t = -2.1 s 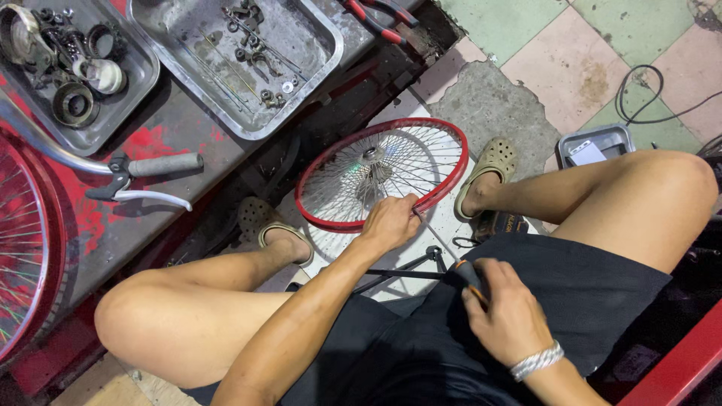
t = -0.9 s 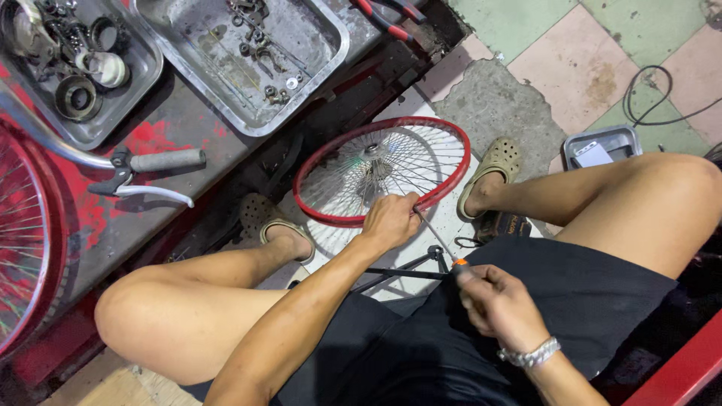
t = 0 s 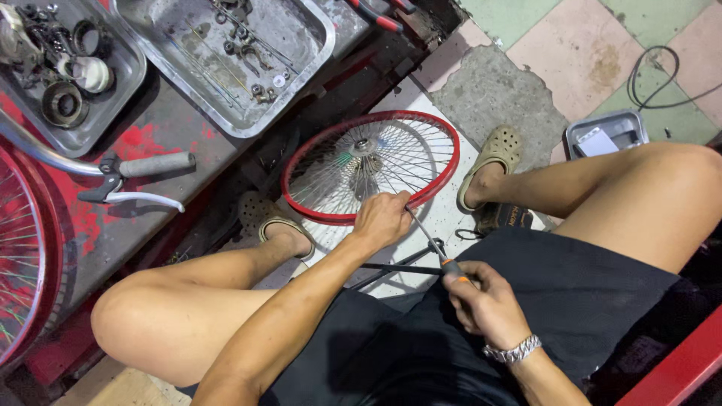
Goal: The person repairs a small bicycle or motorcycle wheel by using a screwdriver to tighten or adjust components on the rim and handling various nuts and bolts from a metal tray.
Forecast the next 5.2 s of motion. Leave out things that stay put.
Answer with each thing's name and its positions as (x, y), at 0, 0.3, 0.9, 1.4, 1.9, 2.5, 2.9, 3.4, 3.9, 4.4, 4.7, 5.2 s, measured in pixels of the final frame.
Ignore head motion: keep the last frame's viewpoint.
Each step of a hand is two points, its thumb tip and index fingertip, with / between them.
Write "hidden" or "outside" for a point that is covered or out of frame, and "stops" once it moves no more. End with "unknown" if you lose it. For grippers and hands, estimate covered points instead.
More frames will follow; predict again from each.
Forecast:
orange and black screwdriver: (443, 259) (451, 257) (448, 247) (453, 244) (458, 237) (463, 228) (458, 230) (458, 223) (482, 199) (408, 170) (420, 167) (429, 164)
left hand: (406, 216)/(403, 209) (410, 213)/(404, 207) (416, 203)/(408, 199) (422, 204)/(412, 200) (419, 197)/(407, 194) (423, 193)/(409, 192) (423, 194)/(410, 191) (425, 191)/(414, 188) (390, 160)/(385, 153) (372, 179)/(371, 167) (374, 170)/(372, 157) (381, 169)/(377, 149)
right hand: (450, 279)/(452, 276) (457, 276)/(470, 259) (463, 254)/(461, 270) (469, 271)/(476, 242) (467, 256)/(472, 241) (485, 261)/(482, 227) (465, 250)/(479, 246) (470, 230)/(472, 246) (479, 231)/(475, 226) (375, 206)/(392, 183) (387, 199)/(403, 185) (396, 196)/(408, 183)

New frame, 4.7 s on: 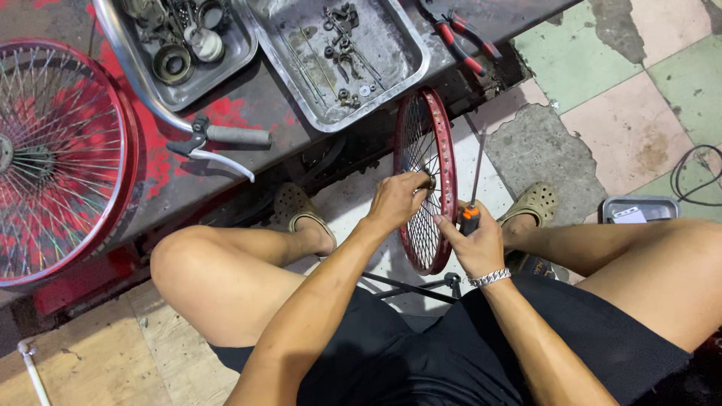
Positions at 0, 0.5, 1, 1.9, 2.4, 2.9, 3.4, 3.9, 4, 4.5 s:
small red spoked wheel: (425, 179) (428, 178) (431, 177) (439, 173) (441, 178) (451, 188) (465, 184) (484, 167) (486, 166) (490, 159)
orange and black screwdriver: (474, 197) (484, 197) (482, 198) (436, 40) (435, 50) stops
thin metal spoke: hidden hidden hidden hidden hidden hidden hidden hidden (422, 193) (433, 182)
left hand: (427, 190)/(428, 178) (434, 191)/(435, 171) (434, 190)/(435, 172) (484, 236)/(465, 195) (465, 192)/(442, 159) (322, 67)/(314, 64) (317, 48)/(293, 51) (412, 208)/(408, 204) (415, 214)/(410, 211) (421, 210)/(417, 212)
right hand: (436, 219)/(453, 210) (445, 218)/(459, 210) (445, 218)/(458, 211) (432, 59)/(439, 32) (448, 156)/(477, 126) (466, 182)/(458, 159) (480, 195)/(470, 179) (524, 163)/(513, 148) (528, 159)/(517, 145) (543, 151)/(532, 137)

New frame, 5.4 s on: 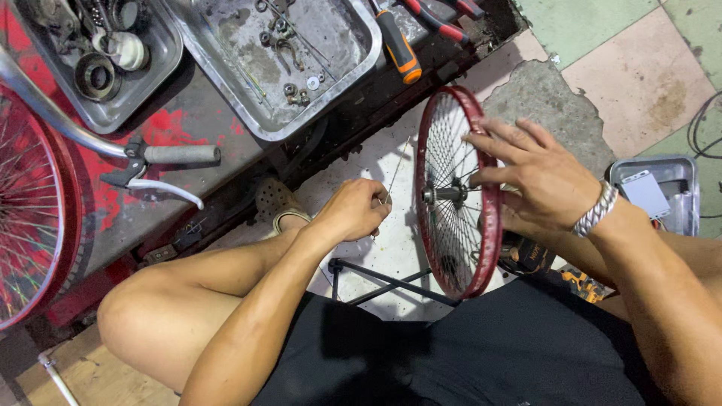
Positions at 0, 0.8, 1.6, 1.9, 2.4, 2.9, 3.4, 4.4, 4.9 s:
small red spoked wheel: (457, 193) (463, 158) (458, 155) (457, 156) (457, 156) (456, 157) (433, 172) (436, 168) (441, 163)
thin metal spoke: (396, 171) (389, 178) (414, 182) (411, 180) (414, 180) (418, 182) (405, 185) (408, 180) (409, 189)
left hand: (387, 208)/(383, 200) (373, 199)/(371, 198) (393, 199)/(390, 202) (388, 194)/(387, 198) (392, 198)/(390, 200) (400, 202)/(395, 204) (392, 199)/(391, 197) (398, 201)/(397, 182) (397, 207)/(405, 197)
right hand: (496, 202)/(471, 178) (510, 158)/(523, 149) (506, 155)/(520, 147) (503, 156)/(515, 145) (504, 156)/(518, 148) (500, 160)/(512, 144) (456, 205)/(465, 179) (456, 187)/(457, 157) (470, 175)/(464, 145)

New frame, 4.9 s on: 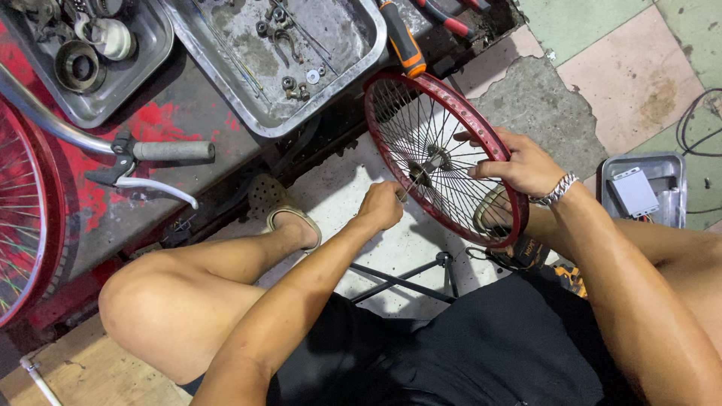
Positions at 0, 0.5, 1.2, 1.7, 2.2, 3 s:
small red spoked wheel: (444, 160) (431, 168) (434, 180) (443, 182) (434, 192) (450, 186)
left hand: (397, 204)/(405, 194) (403, 188)/(397, 183) (413, 181)/(408, 171) (443, 182)/(441, 169) (435, 178)/(444, 170) (448, 164)/(444, 159)
right hand: (474, 173)/(468, 142) (450, 189)/(453, 147) (458, 144)/(456, 148) (459, 152)/(458, 144) (464, 164)/(455, 153) (471, 183)/(465, 149)

